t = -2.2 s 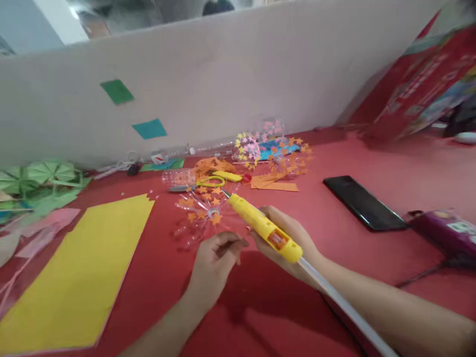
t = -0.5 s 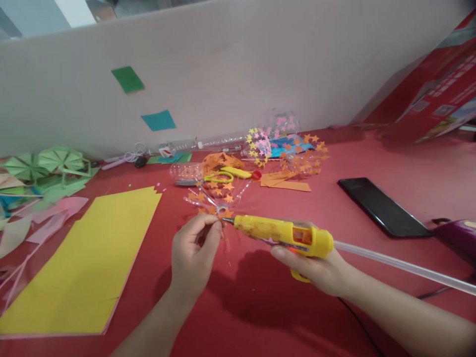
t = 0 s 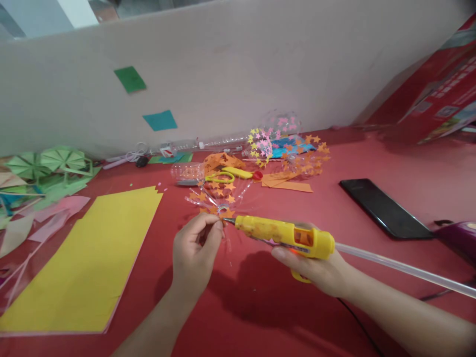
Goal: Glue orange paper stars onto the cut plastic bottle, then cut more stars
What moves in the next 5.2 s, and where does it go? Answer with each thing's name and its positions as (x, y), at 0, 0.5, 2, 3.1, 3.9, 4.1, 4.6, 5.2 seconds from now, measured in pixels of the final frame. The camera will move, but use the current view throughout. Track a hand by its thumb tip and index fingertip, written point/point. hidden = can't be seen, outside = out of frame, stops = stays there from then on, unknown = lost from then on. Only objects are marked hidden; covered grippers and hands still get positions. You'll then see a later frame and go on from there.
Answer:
yellow hot glue gun: (284, 235) (284, 235) hidden (266, 195) (264, 194) (264, 194) (268, 191) (282, 184)
cut plastic bottle with orange stars: (219, 205) (219, 205) (223, 200) (229, 203) stops
small orange paper star: (222, 222) (222, 222) hidden (247, 207) (244, 205) (244, 205) (242, 203) hidden
left hand: (218, 222)/(223, 234) (218, 222)/(223, 232) (240, 214)/(240, 205) (241, 207)/(244, 207) (241, 207)/(245, 207) (241, 206)/(245, 207) (240, 204)/(242, 204) (242, 205)/(243, 192)

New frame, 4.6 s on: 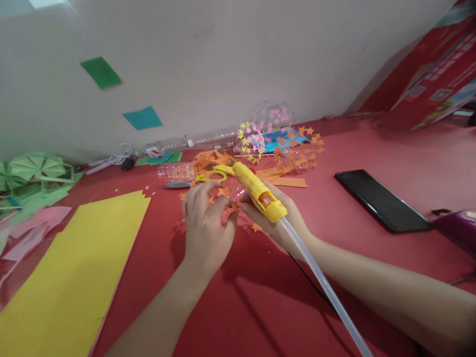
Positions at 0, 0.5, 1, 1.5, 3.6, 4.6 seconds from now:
yellow hot glue gun: (259, 192) (274, 184) (306, 162) (276, 197) hidden (279, 214)
cut plastic bottle with orange stars: (219, 205) (220, 203) (213, 203) (213, 203) (217, 204) (190, 204)
left hand: (230, 207)/(232, 207) (232, 208)/(232, 195) (152, 194)/(150, 192) (184, 207)/(178, 202) (194, 220)/(188, 201) (195, 217)/(195, 215)
right hand: (244, 205)/(247, 204) (252, 197)/(254, 196) (277, 174)/(275, 181) (290, 205)/(284, 204) (241, 180)/(237, 185) (243, 204)/(239, 213)

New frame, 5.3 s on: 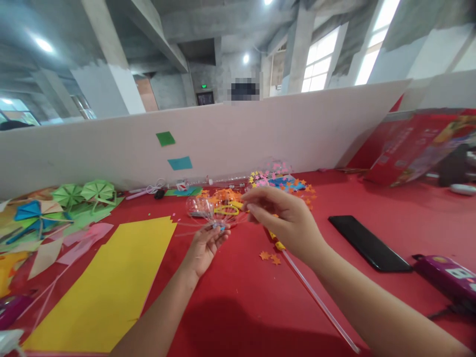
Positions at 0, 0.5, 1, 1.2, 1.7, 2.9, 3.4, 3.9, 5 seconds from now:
cut plastic bottle with orange stars: (216, 218) (213, 226) (213, 228) (214, 228) (209, 229) (218, 225) (220, 227) (214, 229) (216, 231)
left hand: (221, 228)/(219, 226) (223, 235)/(218, 232) (225, 238)/(220, 234) (225, 238)/(220, 234) (222, 238)/(216, 231) (225, 238)/(220, 233) (225, 239)/(219, 233) (223, 239)/(218, 232) (226, 245)/(219, 238)
right hand: (251, 208)/(241, 206) (238, 226)/(229, 219) (235, 228)/(230, 228) (234, 228)/(227, 230) (228, 228)/(221, 225) (233, 238)/(228, 234) (234, 238)/(228, 239) (236, 236)/(229, 234) (233, 238)/(230, 249)

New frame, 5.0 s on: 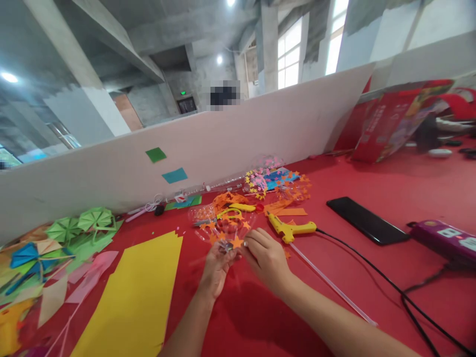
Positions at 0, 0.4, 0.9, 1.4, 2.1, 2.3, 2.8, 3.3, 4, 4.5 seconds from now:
right hand: (241, 243)/(240, 255) (237, 247)/(233, 247) (236, 249)/(231, 248) (236, 252)/(233, 260) (247, 253)/(236, 252) (230, 261)/(224, 255) (237, 256)/(229, 260) (237, 256)/(231, 257) (237, 258)/(230, 257) (235, 261)/(228, 258)

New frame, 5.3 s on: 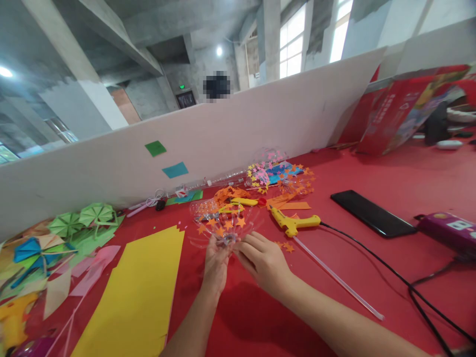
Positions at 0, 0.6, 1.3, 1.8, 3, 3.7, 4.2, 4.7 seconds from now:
cut plastic bottle with orange stars: (225, 234) (224, 233) (218, 233) (211, 231) (221, 229) (221, 233) (223, 233) (227, 235)
left hand: (235, 241)/(226, 237) (235, 243)/(225, 233) (230, 238)/(221, 236) (225, 236)/(215, 237) (224, 239)/(223, 237) (219, 238)/(218, 234) (225, 241)/(222, 238) (233, 244)/(228, 240)
right hand: (237, 249)/(234, 257) (239, 248)/(232, 250) (250, 240)/(242, 242) (258, 226)/(254, 231) (270, 220)/(268, 216) (247, 238)/(242, 238) (243, 240)/(238, 244) (247, 240)/(240, 248)

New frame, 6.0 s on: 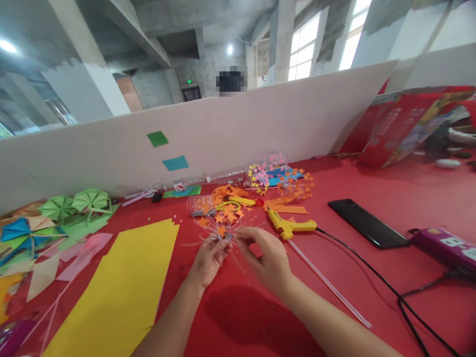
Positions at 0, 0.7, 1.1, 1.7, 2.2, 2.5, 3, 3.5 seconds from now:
left hand: (229, 241)/(226, 237) (227, 240)/(225, 236) (225, 241)/(222, 238) (222, 240)/(220, 236) (222, 240)/(219, 237) stops
right hand: (242, 240)/(234, 238) (240, 243)/(235, 250) (243, 244)/(234, 236) (246, 243)/(243, 251) (241, 239)/(235, 239) stops

